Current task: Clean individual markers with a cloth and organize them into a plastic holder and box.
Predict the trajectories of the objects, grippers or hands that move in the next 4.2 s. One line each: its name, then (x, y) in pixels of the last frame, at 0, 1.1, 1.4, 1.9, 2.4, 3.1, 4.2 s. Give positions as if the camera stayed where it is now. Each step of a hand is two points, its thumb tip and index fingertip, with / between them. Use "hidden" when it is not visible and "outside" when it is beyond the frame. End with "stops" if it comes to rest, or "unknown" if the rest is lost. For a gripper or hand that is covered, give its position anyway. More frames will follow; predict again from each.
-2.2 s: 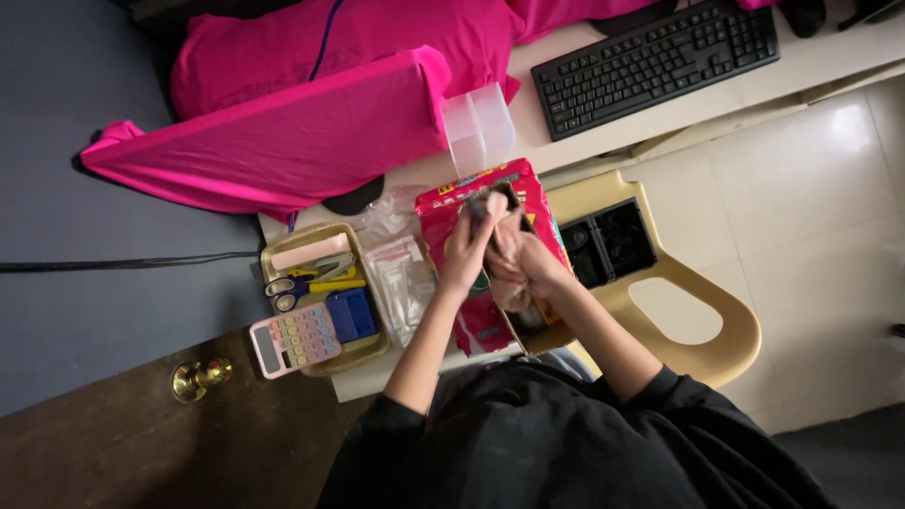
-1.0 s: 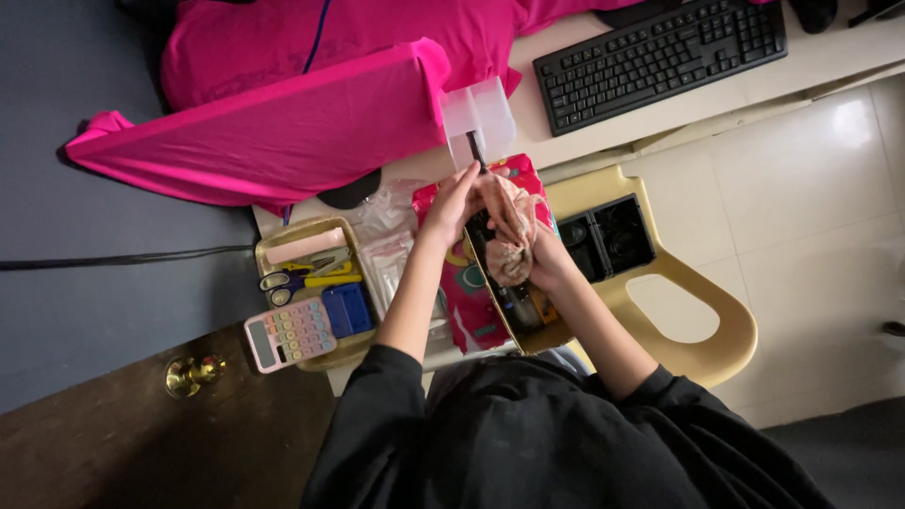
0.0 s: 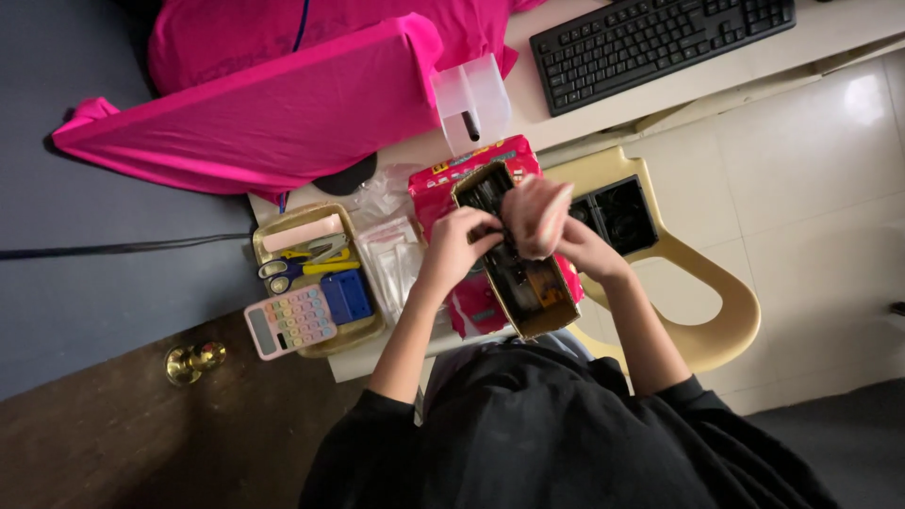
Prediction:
pink patterned cloth: (534, 216) (511, 233) (512, 235) (513, 232) (487, 209) (508, 225) (527, 228)
black marker with blue end: (471, 126) (471, 126) (471, 126) (470, 131) (496, 185) (464, 165) (467, 131)
gray marker with blue end: (481, 233) (474, 163) (468, 157) (463, 134) (484, 187) (450, 174) (459, 133)
left hand: (499, 240)/(496, 227) (489, 184)/(496, 182) (466, 146)/(481, 154) (474, 131)/(485, 141) (506, 255)/(509, 261) (446, 151)/(454, 142) (479, 167)/(467, 141)
right hand: (541, 239)/(530, 225) (506, 213)/(500, 214) (510, 208)/(504, 190) (519, 209)/(507, 198) (501, 207)/(492, 213) (509, 219)/(496, 215) (539, 217)/(523, 212)

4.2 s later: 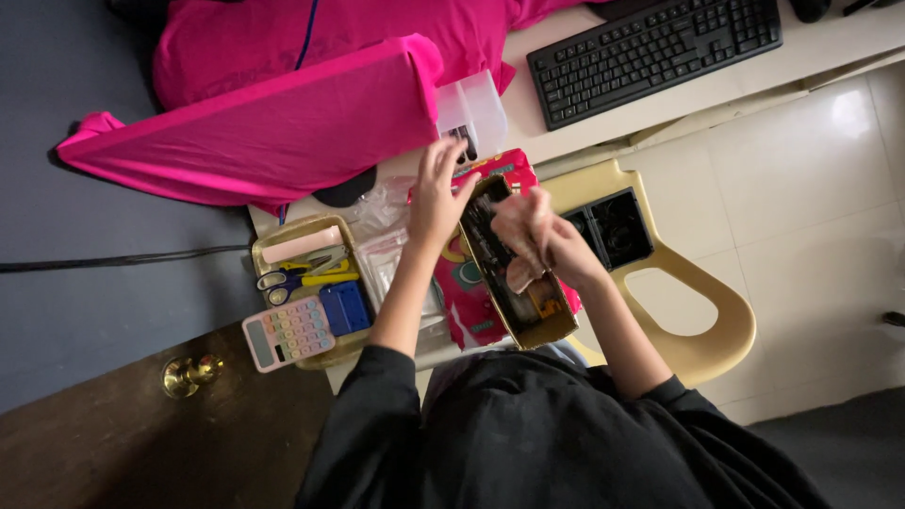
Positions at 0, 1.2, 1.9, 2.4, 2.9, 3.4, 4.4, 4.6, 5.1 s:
pink patterned cloth: (525, 233) (578, 195) (578, 186) (520, 223) (534, 206) (516, 206) (555, 200) (558, 198) (574, 201)
black marker with red end: hidden (499, 217) (462, 227) (494, 192) (526, 176) (522, 228) (448, 156) (449, 152) (451, 145)
left hand: (477, 173)/(465, 148) (510, 222)/(504, 209) (468, 212)/(484, 211) (500, 202)/(496, 187) (517, 257)/(514, 246) (517, 257)/(504, 246) (440, 169)/(460, 169) (452, 180)/(461, 173) (490, 208)/(492, 213)
right hand: (536, 222)/(520, 217) (621, 183)/(582, 168) (640, 176)/(599, 148) (522, 220)/(512, 203) (546, 196)/(535, 194) (534, 192)/(529, 191) (588, 189)/(575, 172) (595, 184)/(574, 166) (626, 194)/(585, 166)

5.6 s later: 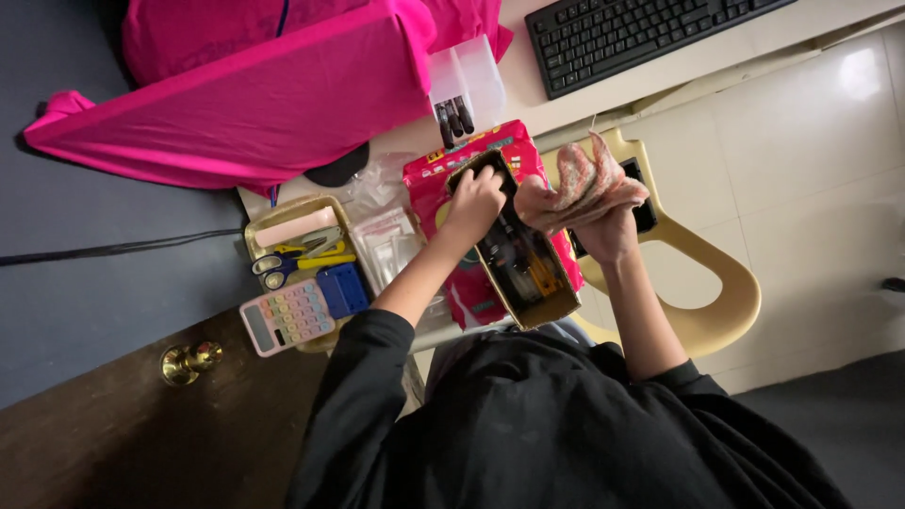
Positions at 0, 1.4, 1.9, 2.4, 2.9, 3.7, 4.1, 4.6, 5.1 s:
pink patterned cloth: (580, 188) (520, 187) (519, 204) (521, 157) (510, 131) (525, 125) (559, 165) (587, 191) (525, 184)
black marker with red end: hidden (517, 135) (481, 145) (485, 105) (477, 97) stops
all-black marker: hidden hidden hidden hidden hidden hidden hidden (502, 226) (535, 196)
left hand: (495, 201)/(495, 203) (526, 224)/(501, 209) (495, 142)/(500, 157) (488, 162)/(496, 158) (470, 137)/(425, 98) (444, 131)/(422, 120) (500, 212)/(497, 207) (518, 202)/(503, 212) (546, 250)/(530, 212)
right hand: (651, 186)/(596, 136) (526, 175)/(509, 176) (517, 186)/(509, 177) (506, 142)/(517, 126) (502, 111)/(510, 91) (538, 102)/(522, 99) (599, 140)/(553, 133) (624, 200)/(595, 169) (515, 187)/(509, 175)

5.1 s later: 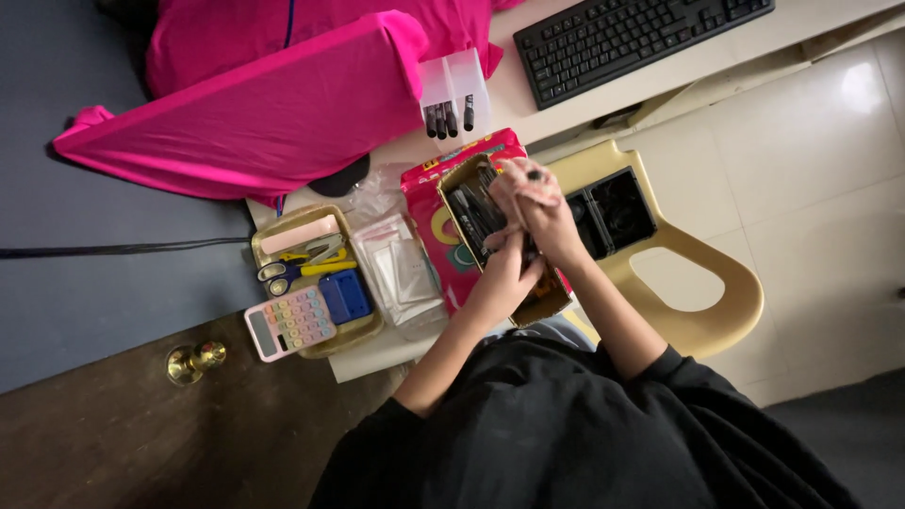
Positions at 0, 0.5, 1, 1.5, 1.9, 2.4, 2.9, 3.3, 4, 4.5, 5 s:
pink patterned cloth: (520, 195) (519, 206) (521, 241) (540, 223) (533, 222) (541, 207) (579, 208) (527, 230) (516, 196) (542, 166) (545, 188)
all-black marker: (529, 205) (537, 170) (493, 235) (449, 139) (463, 124) stops
black marker with red end: hidden hidden hidden hidden hidden hidden (506, 232) (495, 190) (500, 189) (507, 228) (467, 136)
left hand: (543, 258)/(526, 221) (529, 249)/(499, 225) (475, 220)/(478, 216) (452, 159)/(443, 148) (477, 155)/(461, 124) (479, 238)/(479, 239) (498, 236)/(506, 233) (497, 189)/(485, 167) (500, 206)/(491, 187) (505, 241)/(513, 245) (458, 141)/(487, 148)
right hand: (511, 198)/(505, 187) (521, 210)/(516, 224) (516, 221)/(507, 228) (550, 197)/(537, 196) (542, 204)/(530, 202) (558, 211)/(539, 190) (585, 196)/(571, 184) (516, 239)/(510, 200) (502, 190)/(494, 185) (564, 139)/(547, 131) (559, 174)/(544, 160)

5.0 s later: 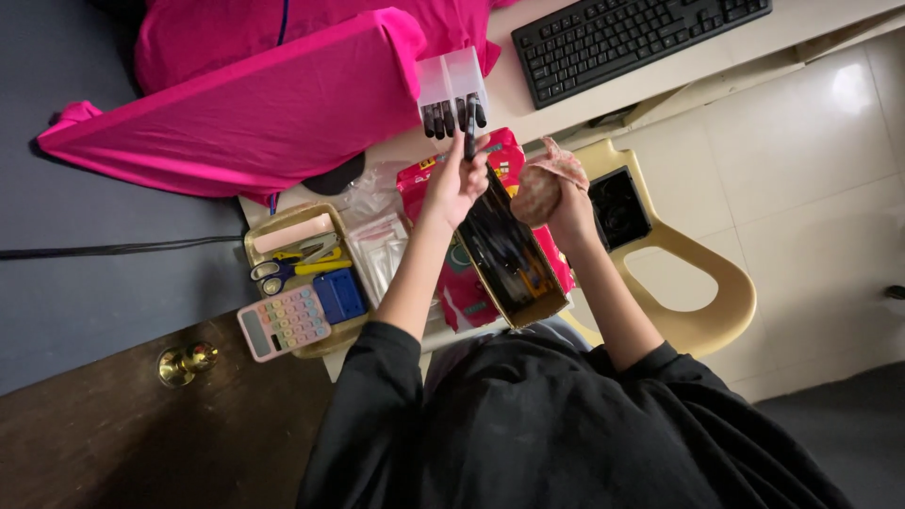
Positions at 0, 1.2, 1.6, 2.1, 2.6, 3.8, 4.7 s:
pink patterned cloth: (546, 184) (514, 121) (491, 114) (493, 116) (499, 110) (563, 215) (504, 236)
black marker with red end: (470, 130) (476, 99) stops
left hand: (460, 135)/(488, 143) (444, 143)/(425, 126) (450, 150)/(436, 141) (455, 149)/(433, 135) (454, 131)/(436, 124) (468, 242)/(467, 246) (490, 191)/(470, 162)
right hand: (560, 170)/(546, 155) (497, 142)/(498, 124) (481, 146)/(483, 100) (482, 143)/(484, 99) (486, 132)/(489, 94) (585, 211)/(561, 201) (504, 233)/(494, 235)

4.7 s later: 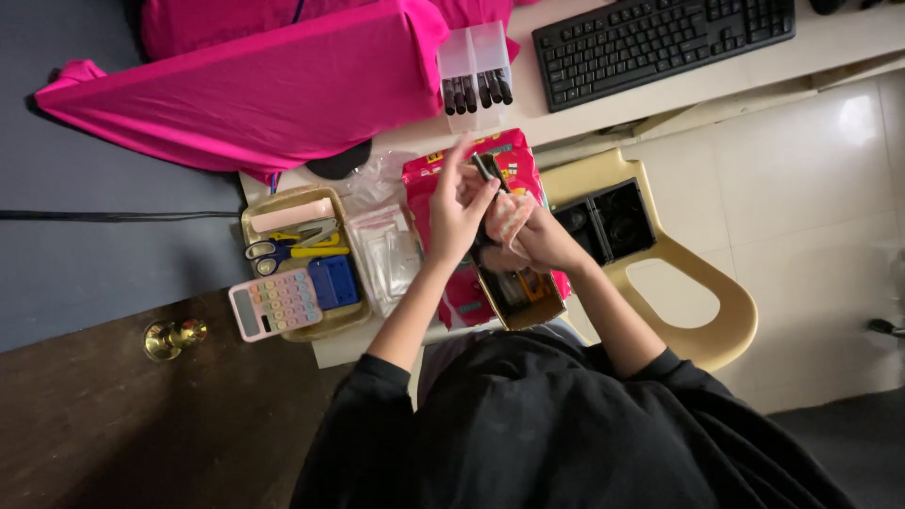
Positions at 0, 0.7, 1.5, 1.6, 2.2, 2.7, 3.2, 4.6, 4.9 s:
pink patterned cloth: (506, 229) (511, 173) (506, 191) (504, 181) (508, 181) (540, 205) (551, 216) (508, 237) (506, 210)
slim black pen: (489, 173) (508, 221) (441, 139) (442, 136) (461, 112) stops
slim black pen: hidden hidden hidden hidden hidden hidden hidden (488, 186) (525, 246)
gold rectangular box: (506, 245) (506, 245) (499, 240) (499, 241) (498, 248) (493, 260) stops
left hand: (497, 182)/(479, 151) (512, 220)/(486, 203) (435, 149)/(443, 170) (438, 140)/(447, 160) (447, 121)/(452, 133) (474, 246)/(477, 244) (467, 249)/(470, 243) (483, 192)/(478, 166) (500, 206)/(493, 182)
right hand: (507, 226)/(497, 227) (527, 134)/(514, 136) (509, 173)/(499, 160) (499, 185)/(496, 160) (500, 188)/(500, 169) (545, 204)/(536, 171) (587, 198)/(559, 183) (506, 223)/(497, 227) (505, 186)/(495, 184)

